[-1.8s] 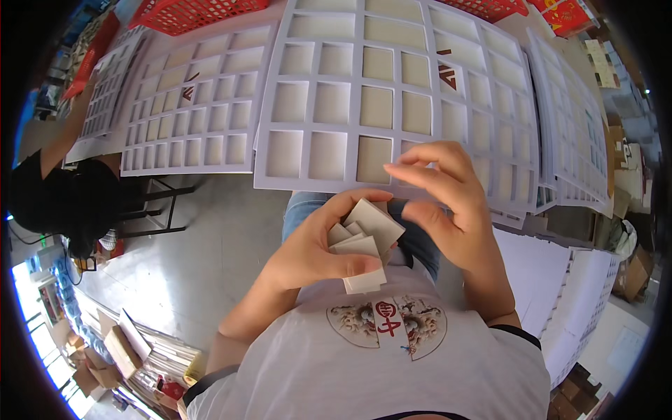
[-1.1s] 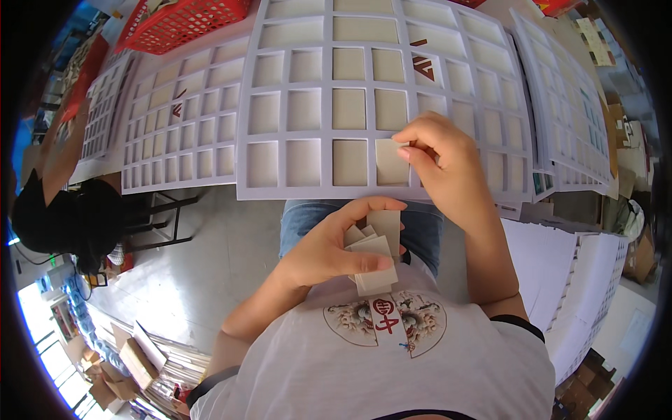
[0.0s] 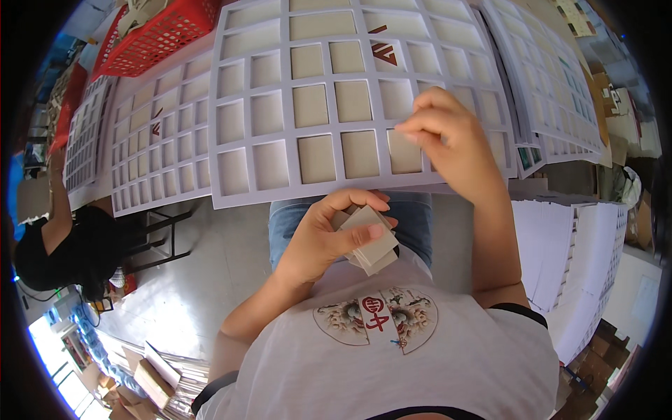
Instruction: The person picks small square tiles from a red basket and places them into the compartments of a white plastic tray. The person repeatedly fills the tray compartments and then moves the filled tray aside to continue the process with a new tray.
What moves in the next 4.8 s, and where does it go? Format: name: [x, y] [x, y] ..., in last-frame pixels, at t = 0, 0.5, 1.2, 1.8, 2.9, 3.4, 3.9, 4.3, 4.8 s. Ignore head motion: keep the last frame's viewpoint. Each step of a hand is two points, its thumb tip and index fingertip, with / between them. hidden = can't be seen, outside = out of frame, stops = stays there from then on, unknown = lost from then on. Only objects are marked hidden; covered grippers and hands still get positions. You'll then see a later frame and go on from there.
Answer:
handful of beige tiles: [366, 239] [375, 240] [395, 240] [392, 238] [406, 252] [401, 238] [405, 241] [289, 236] [155, 203]
beige square tile: hidden hidden [417, 198] [443, 147] stops
beige square tile: hidden hidden hidden hidden [487, 135] [473, 150] [490, 151] stops
beige square tile: hidden hidden hidden hidden hidden [420, 221] [531, 142] [503, 147] [495, 146]
left hand: [382, 230]/[383, 204] [386, 217]/[385, 207] [415, 237]/[411, 216] [410, 233]/[402, 215] [421, 247]/[418, 232] [411, 231]/[417, 213] [424, 252]/[419, 213] [280, 254]/[277, 182] [127, 218]/[145, 165]
right hand: [417, 133]/[410, 125] [399, 266]/[389, 218] [441, 199]/[445, 182] [448, 162]/[456, 154] [497, 134]/[496, 120] [486, 161]/[479, 147] [530, 151]/[535, 136] [517, 147]/[518, 145] [511, 155]/[505, 135]

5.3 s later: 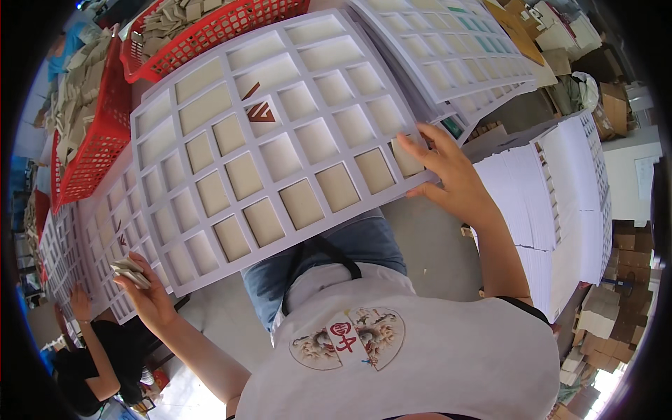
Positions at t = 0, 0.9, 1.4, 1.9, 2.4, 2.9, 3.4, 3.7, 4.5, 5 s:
handful of beige tiles: [130, 273] [135, 249] [147, 222] [146, 222] [140, 222] [131, 230] [94, 191] outside [230, 81] [167, 338]
stack of white trays: [268, 149] [259, 149] [267, 133] [259, 130] [244, 125] [233, 118] [298, 19] outside [454, 24] [454, 24]
white compartment tray: [118, 241] [118, 241] [118, 241] [118, 241] [118, 241] [118, 241] [118, 241] [118, 241] [118, 241] [130, 271]
white compartment tray: hidden hidden hidden hidden hidden hidden hidden hidden [114, 217] [118, 195]
beige square tile: [262, 222] [262, 222] [262, 214] [255, 213] [228, 211] [204, 215] hidden hidden hidden hidden
beige square tile: [300, 204] [300, 205] [300, 198] [291, 194] [255, 193] [230, 191] hidden hidden hidden hidden
beige square tile: [337, 187] [342, 187] [343, 182] [333, 176] [293, 171] [267, 164] hidden hidden hidden hidden
beige square tile: [374, 170] [391, 169] [395, 164] [383, 158] [344, 148] [319, 133] hidden hidden hidden hidden
beige square tile: [407, 156] [396, 160] [393, 156] [385, 141] [357, 128] [336, 108] hidden hidden hidden hidden
left hand: [117, 282]/[121, 261] [119, 256]/[127, 238] [135, 221]/[146, 209] [134, 219]/[146, 206] [131, 220]/[140, 211] [124, 226]/[130, 213] [88, 188]/[105, 165] outside [214, 74]/[224, 63] [156, 339]/[161, 331]
right hand: [412, 192]/[401, 139] [436, 147]/[429, 131] [431, 143]/[397, 125] [447, 129]/[405, 123] [375, 140]/[349, 123] [301, 142]/[271, 136] [438, 69]/[414, 48] [549, 34]/[539, 16] [444, 106]/[455, 68] [172, 263]/[182, 261]

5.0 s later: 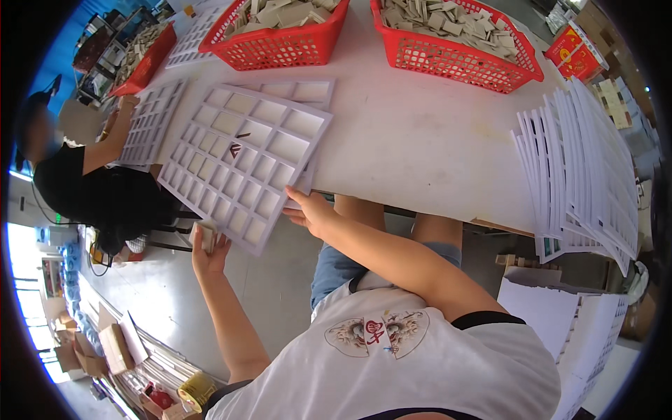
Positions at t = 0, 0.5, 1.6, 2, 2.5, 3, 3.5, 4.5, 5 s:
handful of beige tiles: [205, 236] [364, 260] [400, 250] [408, 255] [397, 230] [418, 231] [403, 211] hidden hidden
white compartment tray: [242, 160] [379, 171] [396, 157] stops
white compartment tray: [299, 97] [432, 104] hidden hidden hidden hidden hidden [462, 90] [462, 90]
beige square tile: hidden hidden [426, 224] [430, 211] stops
beige square tile: hidden hidden hidden [418, 251] [447, 232] [448, 226] [448, 220] stops
beige square tile: hidden hidden hidden hidden hidden [447, 230] [472, 237] [470, 210] [470, 210]
left hand: [196, 230]/[202, 227] [368, 262]/[377, 253] [406, 256]/[405, 241] [412, 261]/[411, 239] [403, 228]/[401, 209] [423, 234]/[417, 213] [398, 213]/[399, 201] [436, 91]/[440, 75] [480, 58]/[447, 38]
right hand: [286, 186]/[287, 191] [470, 206]/[470, 202] [435, 222]/[434, 215] [431, 244]/[429, 232] [457, 226]/[459, 218] [454, 240]/[454, 223] [475, 240]/[475, 224] [472, 244]/[475, 207] [455, 249]/[462, 220]

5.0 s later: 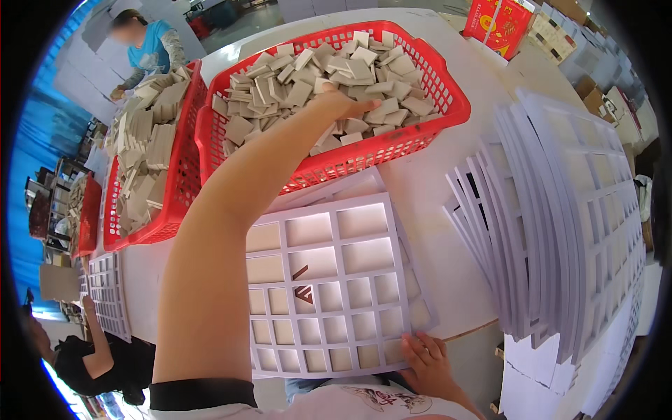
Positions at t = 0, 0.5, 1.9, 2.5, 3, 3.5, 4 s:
handful of beige tiles: hidden hidden [291, 399] [296, 395] [300, 399] [308, 396] [302, 398]
beige square tile: hidden hidden [297, 399] [296, 363] [282, 377] stops
beige square tile: hidden hidden [286, 382] [295, 380] [296, 378] [285, 350] [280, 351]
left hand: [380, 108]/[333, 96] [358, 130]/[344, 99] [290, 398]/[288, 377] [299, 396]/[291, 373] [305, 399]/[297, 377] [297, 386]/[296, 366] [295, 386]/[298, 370]
right hand: [404, 368]/[401, 346] [408, 361]/[399, 339] [310, 386]/[294, 372] [310, 356]/[301, 350] [293, 381]/[293, 374] [288, 350]/[287, 345] [285, 348]/[279, 341]

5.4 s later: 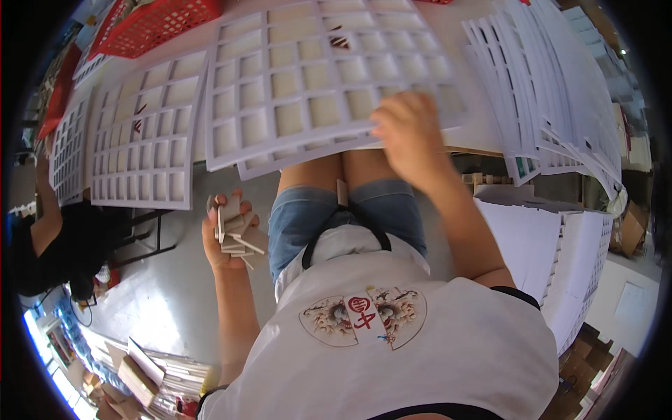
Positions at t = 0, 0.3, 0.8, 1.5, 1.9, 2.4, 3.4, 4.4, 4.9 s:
white compartment tray: [326, 79] [328, 77] [342, 82] [597, 88] [574, 93] [554, 85] stops
handful of beige tiles: [237, 231] [230, 228] [222, 219] [270, 235] [284, 240] [311, 251] [309, 238] [281, 209] [334, 240]
beige square tile: [323, 111] [339, 116] [346, 144] hidden hidden hidden hidden hidden hidden
beige square tile: [289, 119] [302, 125] [310, 151] hidden hidden hidden hidden hidden hidden
beige square tile: [342, 193] [342, 193] [342, 193] [342, 193] [342, 193] [344, 187] [313, 143] [300, 135] [300, 135]
left hand: [211, 212]/[224, 201] [207, 211]/[218, 202] [195, 201]/[211, 197] [250, 208]/[271, 199] [270, 207]/[289, 200] [308, 243]/[310, 222] [299, 223]/[313, 208] [264, 190]/[287, 172] [333, 237]/[355, 205]
right hand: [379, 133]/[380, 127] [399, 140]/[402, 123] [398, 145]/[374, 172] [652, 178]/[645, 171] [611, 170]/[605, 169] [342, 193]/[342, 181] [326, 156]/[317, 124] [313, 180]/[301, 157] [339, 186]/[327, 185]

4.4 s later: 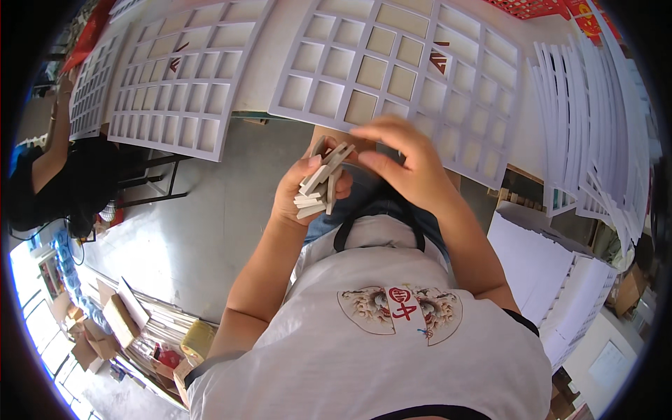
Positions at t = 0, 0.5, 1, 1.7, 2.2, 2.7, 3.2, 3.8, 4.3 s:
handful of beige tiles: [323, 182] [375, 227] [374, 224] [385, 226] [384, 200] [381, 187] [383, 189] [400, 220] [400, 203]
beige square tile: hidden [380, 193] [392, 119] [399, 120] stops
beige square tile: hidden hidden [389, 200] [392, 189] [425, 126] [417, 130] [417, 127] [421, 134] [421, 134]
beige square tile: hidden hidden hidden hidden hidden hidden hidden [453, 134] [440, 144]
beige square tile: hidden hidden hidden hidden hidden hidden hidden [416, 205] [415, 184]
left hand: [311, 158]/[337, 143] [378, 225]/[402, 195] [382, 215]/[389, 180] [404, 217]/[399, 177] [395, 192]/[391, 159] [389, 175]/[385, 155] [393, 178]/[388, 155] [412, 214]/[413, 192] [414, 192]/[411, 169]
right hand: [366, 158]/[360, 131] [393, 172]/[382, 168] [397, 107]/[387, 95] [405, 179]/[408, 168] [430, 126]/[433, 113] [429, 131]/[431, 119] [404, 137]/[407, 125] [458, 139]/[460, 134] [447, 159]/[446, 145]

